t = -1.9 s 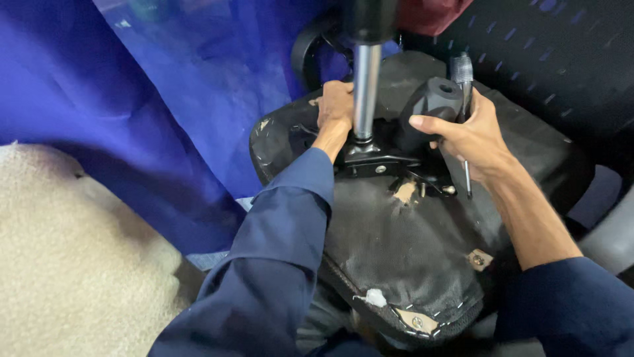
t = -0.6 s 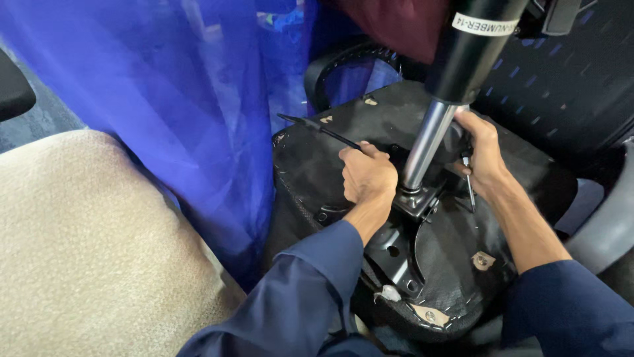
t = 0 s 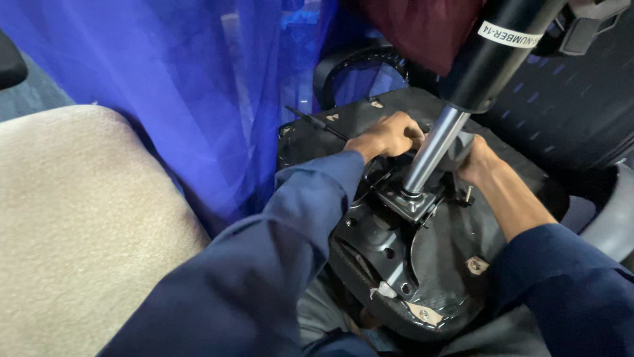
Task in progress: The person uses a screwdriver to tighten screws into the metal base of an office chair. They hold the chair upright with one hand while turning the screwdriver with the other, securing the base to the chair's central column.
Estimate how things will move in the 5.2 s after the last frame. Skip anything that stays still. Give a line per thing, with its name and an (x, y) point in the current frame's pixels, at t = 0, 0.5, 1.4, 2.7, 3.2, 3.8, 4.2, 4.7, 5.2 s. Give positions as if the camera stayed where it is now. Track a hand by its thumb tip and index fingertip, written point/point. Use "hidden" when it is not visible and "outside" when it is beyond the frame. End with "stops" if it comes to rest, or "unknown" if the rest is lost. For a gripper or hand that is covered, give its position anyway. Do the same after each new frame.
metal chair base with central column: (413, 190) (407, 200) (422, 202) (419, 211) (420, 215) (414, 217) (417, 215) (422, 219) (419, 224)
left hand: (424, 133)/(421, 130) (434, 116)/(433, 147) (427, 118)/(415, 135) (410, 134)/(412, 134) (429, 125)/(427, 116) (419, 128)/(426, 127) (421, 122)/(419, 121) (398, 133)/(398, 139) (390, 153)/(385, 147)
right hand: (454, 131)/(439, 134) (442, 119)/(434, 123) (442, 122)/(431, 128) (476, 113)/(468, 118) (471, 112)/(461, 116) (471, 114)/(461, 118) (490, 101)/(479, 107) (488, 97)/(475, 103) (480, 89)/(468, 96)

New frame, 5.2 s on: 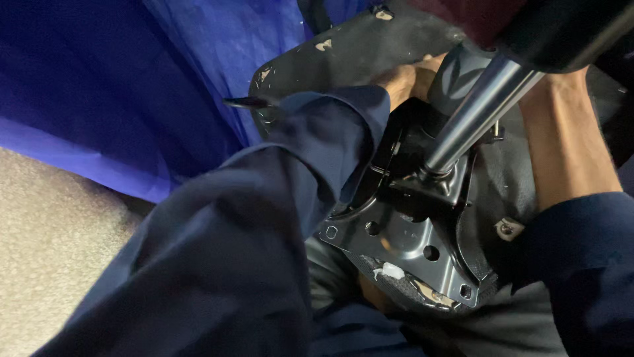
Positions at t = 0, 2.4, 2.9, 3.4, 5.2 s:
metal chair base with central column: (436, 171) (420, 173) (420, 173) (422, 177) (426, 179)
maroon cloth: (466, 18) (351, 18) hidden hidden hidden
left hand: (405, 78)/(400, 70) outside unknown
right hand: outside outside outside (484, 40)/(463, 41) (494, 129)/(448, 92)

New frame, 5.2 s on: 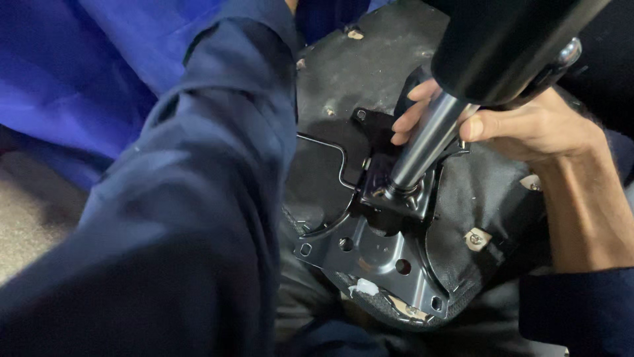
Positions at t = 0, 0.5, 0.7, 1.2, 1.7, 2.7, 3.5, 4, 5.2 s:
black-handled screwdriver: (540, 77) (542, 72) (550, 73) (549, 92) (547, 131) (530, 144) (586, 115) (571, 114) outside
metal chair base with central column: (403, 183) (402, 177) (401, 174) (405, 188) (412, 193) (419, 172) (415, 174) (417, 172) (360, 188)
right hand: (461, 132)/(416, 100) (451, 128)/(426, 92) (450, 127)/(434, 89) (453, 125)/(440, 79) (455, 139)/(442, 90) (455, 115)/(461, 84) (513, 73)/(483, 62) (465, 64)/(483, 41) outside/(633, 59)

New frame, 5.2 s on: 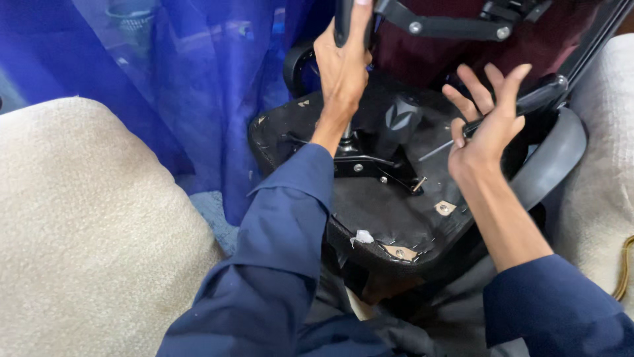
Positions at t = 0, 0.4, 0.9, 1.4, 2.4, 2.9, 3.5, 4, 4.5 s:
black-handled screwdriver: (500, 115) (534, 109) (511, 111) (449, 103) (436, 91) (461, 82) (465, 104) (442, 141) (423, 180)
metal chair base with central column: (349, 139) (344, 141) (344, 140) (340, 139) (359, 138) (376, 126) (367, 122) stops
left hand: (364, 2)/(366, 36) (353, 8)/(355, 44) (344, 9)/(366, 48) (332, 16)/(353, 56) (364, 31)/(373, 50) (386, 18)/(391, 41) (367, 66)/(366, 75) (381, 141)/(378, 165) (392, 162)/(392, 168)
right hand: (533, 65)/(483, 65) (595, 58)/(551, 60) (548, 66)/(520, 69) (433, 66)/(424, 62) (417, 37)/(415, 33) (439, 52)/(443, 54) (474, 66)/(454, 91) (427, 121)/(427, 136) (401, 174)/(399, 163)

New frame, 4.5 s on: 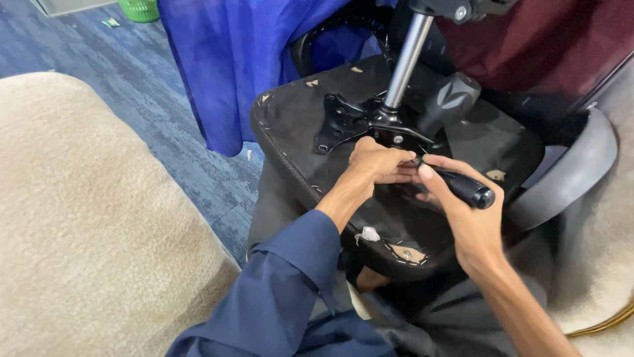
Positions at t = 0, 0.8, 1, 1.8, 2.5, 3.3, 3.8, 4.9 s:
black-handled screwdriver: (451, 179) (434, 203) (433, 207) (426, 204) (431, 200) (427, 199) (432, 199) (433, 176)
left hand: (412, 153)/(411, 159) (415, 158)/(414, 161) (417, 161)/(415, 163) (414, 155)/(414, 163) (418, 153)/(416, 168) (424, 159)/(423, 165) (420, 157)/(419, 169) (375, 123)/(374, 117)
right hand: (426, 171)/(424, 157) (437, 188)/(413, 192) (433, 191)/(413, 200) (424, 192)/(410, 182) (431, 182)/(417, 194) (429, 181)/(415, 199) (431, 179)/(416, 188) (433, 154)/(419, 156)

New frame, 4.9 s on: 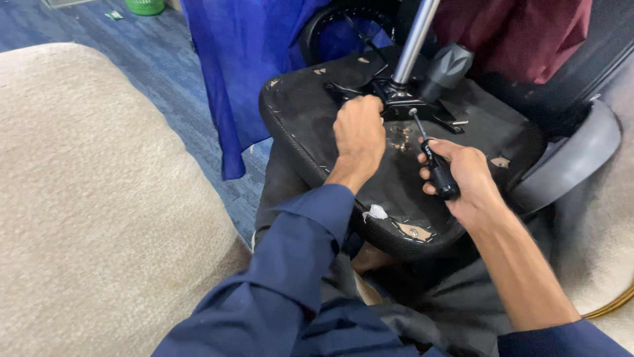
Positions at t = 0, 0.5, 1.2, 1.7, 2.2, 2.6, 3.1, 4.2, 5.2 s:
left hand: (378, 111)/(377, 105) (380, 109)/(378, 112) (436, 131)/(419, 146) (424, 128)/(428, 134) (424, 128)/(420, 135) (420, 125)/(430, 132) (426, 131)/(437, 136) (431, 134)/(425, 145) (426, 135)/(429, 141)

